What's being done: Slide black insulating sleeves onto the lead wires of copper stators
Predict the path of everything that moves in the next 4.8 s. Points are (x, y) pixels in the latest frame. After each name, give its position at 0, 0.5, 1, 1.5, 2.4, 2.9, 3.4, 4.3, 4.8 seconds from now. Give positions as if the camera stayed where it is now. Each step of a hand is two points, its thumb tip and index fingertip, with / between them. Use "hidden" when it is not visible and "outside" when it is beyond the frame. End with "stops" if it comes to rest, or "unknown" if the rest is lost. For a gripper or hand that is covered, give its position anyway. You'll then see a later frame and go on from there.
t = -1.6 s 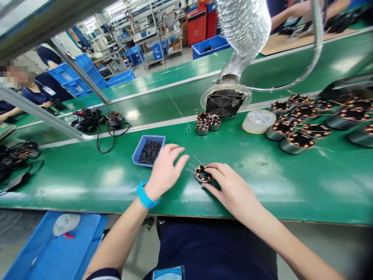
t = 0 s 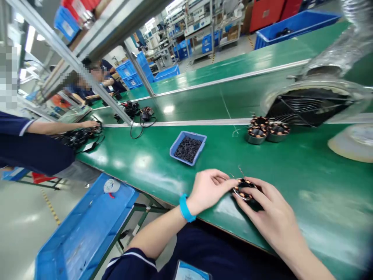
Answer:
black insulating sleeves: hidden hidden hidden (207, 167) (222, 175) (222, 175) (228, 179) (231, 178) (226, 170)
left hand: (237, 179)/(230, 179) (194, 149)/(190, 150) (190, 147)/(192, 149) (205, 161)/(203, 159) (220, 174)/(216, 172) (219, 175)/(216, 172) (227, 179)/(226, 178) (230, 179)/(228, 180) (225, 170)/(224, 171)

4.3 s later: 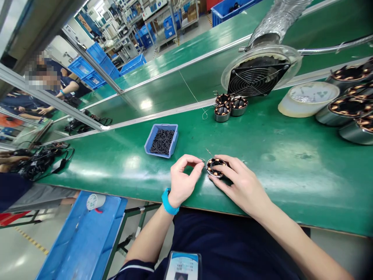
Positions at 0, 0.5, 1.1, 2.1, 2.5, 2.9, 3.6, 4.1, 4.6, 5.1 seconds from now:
black insulating sleeves: (203, 163) (197, 156) (198, 156) (207, 149) (209, 151) (210, 154) (210, 153) (211, 155) hidden hidden
left hand: (203, 163)/(202, 165) (196, 157)/(196, 157) (197, 155)/(195, 156) (208, 144)/(204, 145) (212, 147)/(206, 147) (215, 150)/(211, 148) (214, 149)/(205, 157) (214, 147)/(210, 157) (216, 166)/(205, 170) (208, 160)/(198, 167)

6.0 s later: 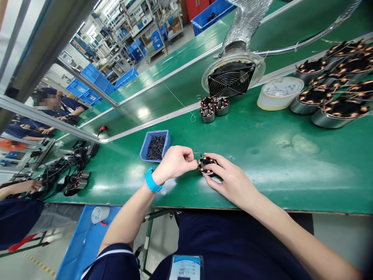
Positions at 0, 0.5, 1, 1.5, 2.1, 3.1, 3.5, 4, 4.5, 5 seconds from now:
copper-wound stator: (207, 166) (208, 166) (208, 166) (208, 165) (224, 117) stops
copper-wound stator: (336, 114) (336, 114) (336, 114) (336, 114) (336, 114) (218, 163) (216, 165) (212, 172) (213, 171) (217, 172)
left hand: (195, 163)/(188, 166) (199, 159)/(191, 167) (197, 166)/(194, 172) (195, 160)/(197, 171) (191, 163)/(190, 170) (205, 158)/(211, 159) (214, 152)/(216, 153) (188, 151)/(188, 150) (182, 147)/(184, 154) (176, 155)/(176, 165)
right hand: (207, 172)/(204, 171) (207, 173)/(203, 171) (207, 173)/(203, 171) (209, 172)/(205, 171) (251, 117)/(251, 107) (211, 175)/(217, 154) (207, 169)/(208, 156) (205, 177)/(203, 163) stops

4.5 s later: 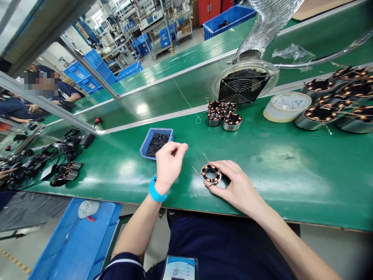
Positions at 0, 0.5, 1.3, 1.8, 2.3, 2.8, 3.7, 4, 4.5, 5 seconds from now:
black insulating sleeves: hidden hidden hidden (155, 145) (154, 144) (189, 167) (193, 174) (197, 175) (190, 158) (195, 160)
left hand: (188, 147)/(188, 155) (181, 155)/(180, 164) (157, 144)/(158, 147) (155, 146)/(158, 146) (156, 143)/(157, 142) (185, 169)/(187, 170) (187, 173)/(191, 175) (195, 175)/(198, 177) (189, 158)/(189, 159) (191, 158)/(193, 160)

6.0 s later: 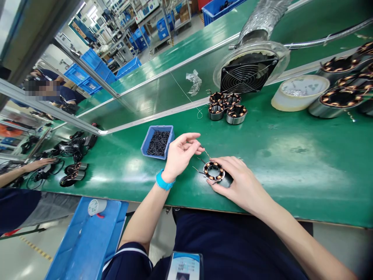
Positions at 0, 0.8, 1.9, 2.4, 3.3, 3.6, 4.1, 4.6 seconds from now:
copper-wound stator: (214, 172) (214, 171) (214, 170) (213, 169) (212, 169) (211, 169) (213, 125) (218, 122)
copper-wound stator: (335, 103) (335, 103) (335, 103) (335, 103) (335, 103) (335, 103) (335, 99) (269, 148)
black insulating sleeves: (203, 150) (208, 155) (203, 162) (202, 162) hidden hidden hidden hidden
left hand: (203, 143)/(200, 136) (210, 151)/(206, 157) (207, 156)/(201, 166) (206, 155)/(200, 167) (199, 162)/(201, 172) (215, 183)/(205, 161) (217, 133)/(209, 131) (214, 141)/(209, 148)
right hand: (211, 178)/(209, 162) (209, 176)/(214, 156) (214, 175)/(210, 159) (213, 175)/(209, 159) (212, 175)/(209, 157) (232, 173)/(228, 151) (329, 109)/(334, 101) (259, 161)/(272, 135)

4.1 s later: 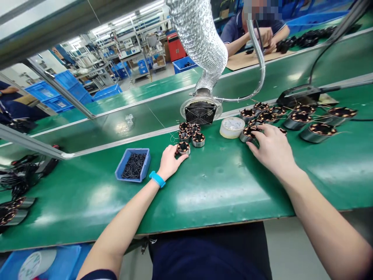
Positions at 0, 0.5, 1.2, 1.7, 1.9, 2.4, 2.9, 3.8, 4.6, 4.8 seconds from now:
copper-wound stator: (250, 134) (219, 167) (185, 191) (181, 194) stops
left hand: (187, 156)/(181, 154) (184, 162)/(181, 169) (183, 181)/(185, 178) (174, 181)/(170, 173) (178, 186)/(177, 188) (171, 189)/(171, 195) (141, 166)/(140, 165) (133, 165)/(135, 163) (132, 164)/(130, 165) (144, 176)/(144, 177)
right hand: (249, 140)/(250, 135) (215, 177)/(220, 157) (183, 195)/(181, 181) (180, 198)/(178, 184) stops

